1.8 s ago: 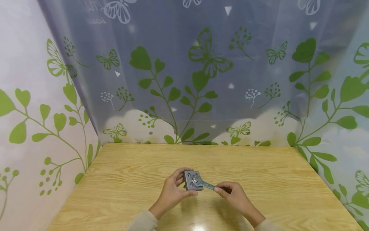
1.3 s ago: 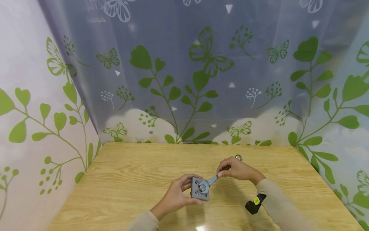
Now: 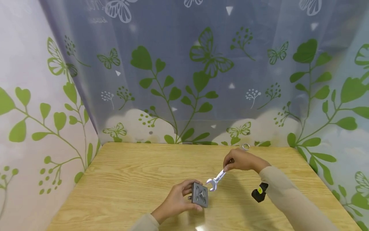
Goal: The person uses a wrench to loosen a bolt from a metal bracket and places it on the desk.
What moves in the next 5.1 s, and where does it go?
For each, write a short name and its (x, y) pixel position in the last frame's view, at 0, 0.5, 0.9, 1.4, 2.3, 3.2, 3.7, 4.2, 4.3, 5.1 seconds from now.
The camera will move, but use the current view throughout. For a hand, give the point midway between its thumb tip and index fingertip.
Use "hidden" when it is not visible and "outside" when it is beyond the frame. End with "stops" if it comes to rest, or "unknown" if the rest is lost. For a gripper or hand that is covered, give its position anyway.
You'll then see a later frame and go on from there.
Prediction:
silver combination wrench: (228, 167) (231, 181) (223, 191) (214, 201) (208, 202) (223, 186) (218, 173) (215, 171) (216, 171) (242, 177)
gray square metal bracket: (199, 194) (191, 183) (186, 180) (186, 179) (186, 179) (195, 186) (201, 197) (203, 201) (203, 201) (192, 195)
silver hex bolt: (202, 194) (193, 182) (189, 179) (189, 178) (189, 178) (197, 185) (204, 196) (205, 199) (205, 199) (194, 195)
left hand: (200, 191) (192, 179) (189, 176) (188, 176) (189, 175) (196, 182) (202, 192) (203, 195) (203, 196) (194, 191)
right hand: (222, 168) (224, 177) (215, 186) (208, 194) (201, 194) (214, 182) (213, 174) (211, 174) (211, 174) (233, 174)

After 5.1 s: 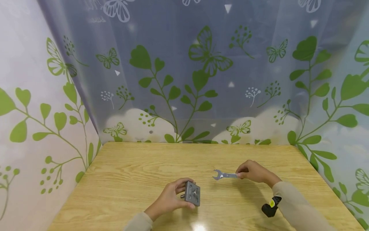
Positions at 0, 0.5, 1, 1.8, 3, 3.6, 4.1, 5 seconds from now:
silver combination wrench: (242, 176) (259, 193) (256, 195) (254, 196) stops
gray square metal bracket: (193, 194) (190, 193) (190, 191) (189, 188) (195, 187) stops
silver hex bolt: (194, 193) (192, 192) (192, 191) (192, 187) (199, 186) stops
left hand: (194, 189) (191, 188) (191, 186) (191, 182) (199, 182) stops
right hand: (233, 173) (249, 183) (247, 184) (241, 179) (198, 182) stops

